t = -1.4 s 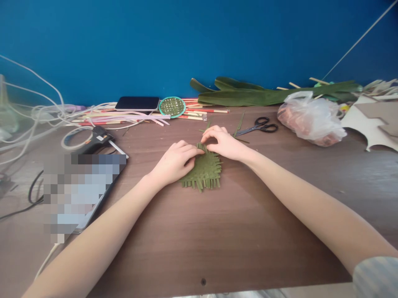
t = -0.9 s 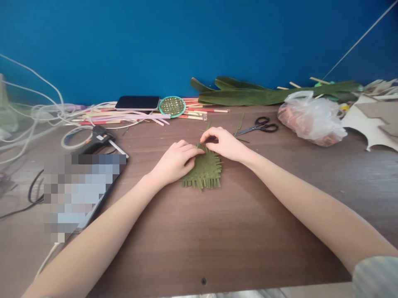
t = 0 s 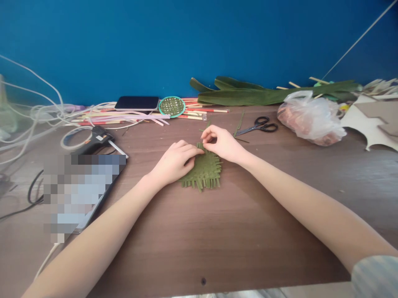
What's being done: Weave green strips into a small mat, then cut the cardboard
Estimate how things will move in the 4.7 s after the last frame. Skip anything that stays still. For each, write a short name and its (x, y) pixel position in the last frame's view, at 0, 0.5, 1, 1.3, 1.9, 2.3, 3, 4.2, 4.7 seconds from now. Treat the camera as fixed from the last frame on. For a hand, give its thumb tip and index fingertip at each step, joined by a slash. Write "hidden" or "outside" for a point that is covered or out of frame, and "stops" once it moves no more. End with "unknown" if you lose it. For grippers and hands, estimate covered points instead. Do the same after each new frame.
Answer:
right hand: (207, 147)/(204, 140) (208, 148)/(205, 147) (208, 150)/(202, 141) (206, 148)/(202, 146) (210, 149)/(208, 149) (210, 144)/(213, 147) (209, 147)/(213, 150) (207, 145)/(206, 148) (211, 149)/(205, 149)

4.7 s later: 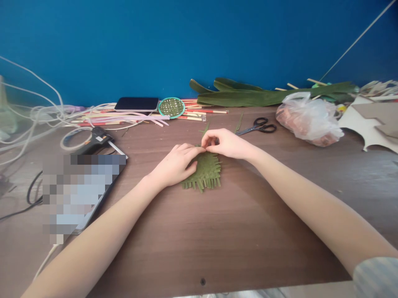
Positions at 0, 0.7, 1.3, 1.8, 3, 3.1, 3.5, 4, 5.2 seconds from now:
woven green leaf mat: (202, 169) (202, 169) (202, 169) (202, 169) (202, 168) (202, 168) (202, 169) (202, 169) (198, 161)
left hand: (194, 162)/(205, 152) (194, 162)/(206, 150) (195, 162)/(206, 150) (195, 162)/(205, 150) (195, 162)/(209, 151) (195, 162)/(209, 152) (195, 162)/(207, 157) (195, 162)/(205, 151) (191, 159)/(183, 147)
right hand: (211, 149)/(205, 150) (213, 146)/(207, 147) (211, 155)/(209, 150) (210, 155)/(210, 150) (206, 145)/(207, 148) (206, 145)/(208, 148) (208, 148)/(209, 149) (211, 151)/(211, 150) (201, 154)/(203, 147)

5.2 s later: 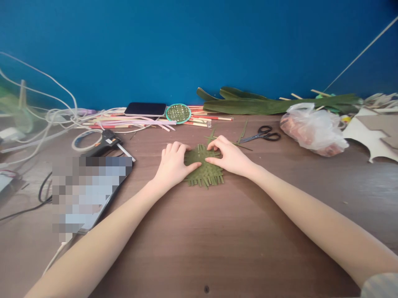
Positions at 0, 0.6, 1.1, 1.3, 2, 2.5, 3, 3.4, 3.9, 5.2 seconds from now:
left hand: (197, 163)/(189, 152) (197, 163)/(190, 151) (199, 164)/(188, 151) (199, 164)/(188, 153) (199, 163)/(191, 154) (200, 163)/(193, 153) (202, 163)/(193, 153) (201, 163)/(192, 153) (201, 163)/(197, 150) (200, 164)/(198, 153)
right hand: (207, 160)/(209, 152) (207, 158)/(208, 151) (204, 161)/(205, 154) (204, 161)/(205, 154) (204, 161)/(199, 153) (204, 160)/(199, 154) (204, 161)/(199, 151) (204, 160)/(203, 154) stops

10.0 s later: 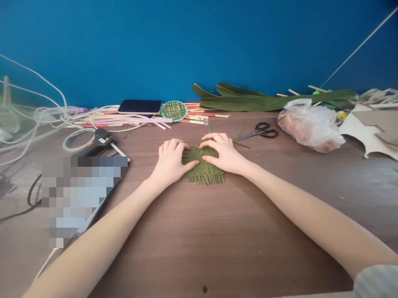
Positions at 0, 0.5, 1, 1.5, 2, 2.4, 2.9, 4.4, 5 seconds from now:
woven green leaf mat: (203, 165) (203, 165) (203, 164) (202, 164) (203, 163) (205, 163) (205, 161) (199, 155) (199, 155)
left hand: (195, 162)/(189, 150) (195, 162)/(189, 150) (195, 161)/(190, 150) (180, 156)/(191, 151) (180, 152)/(191, 146) (186, 156)/(196, 149) (187, 157)/(196, 150) (184, 158)/(192, 151) (190, 160)/(192, 147)
right hand: (204, 157)/(201, 152) (204, 157)/(200, 149) (203, 157)/(198, 153) (203, 157)/(197, 153) (216, 143)/(201, 137) (218, 143)/(202, 139) (217, 142)/(207, 135) (197, 166)/(186, 151) (196, 165)/(187, 147)

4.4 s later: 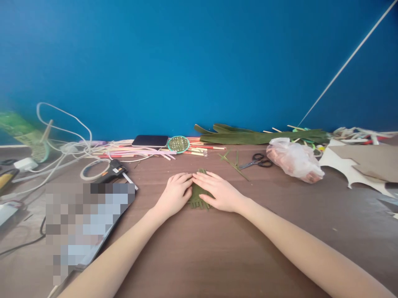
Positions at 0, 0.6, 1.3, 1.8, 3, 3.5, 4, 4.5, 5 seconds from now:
brown cardboard sheet: (371, 161) (371, 161) (371, 161) (371, 161) (371, 161) (376, 158) (361, 146) (326, 119) (284, 165)
left hand: (189, 187)/(196, 181) (194, 190)/(196, 177) (194, 188)/(195, 172) (193, 188)/(195, 174) (192, 184)/(195, 174) (192, 184)/(195, 175) (192, 184)/(195, 175) (190, 180)/(194, 171) (210, 178)/(221, 183)
right hand: (201, 196)/(190, 181) (200, 194)/(192, 178) (204, 188)/(195, 176) (213, 174)/(203, 175) (332, 150)/(340, 150) (347, 172)/(344, 170) unknown

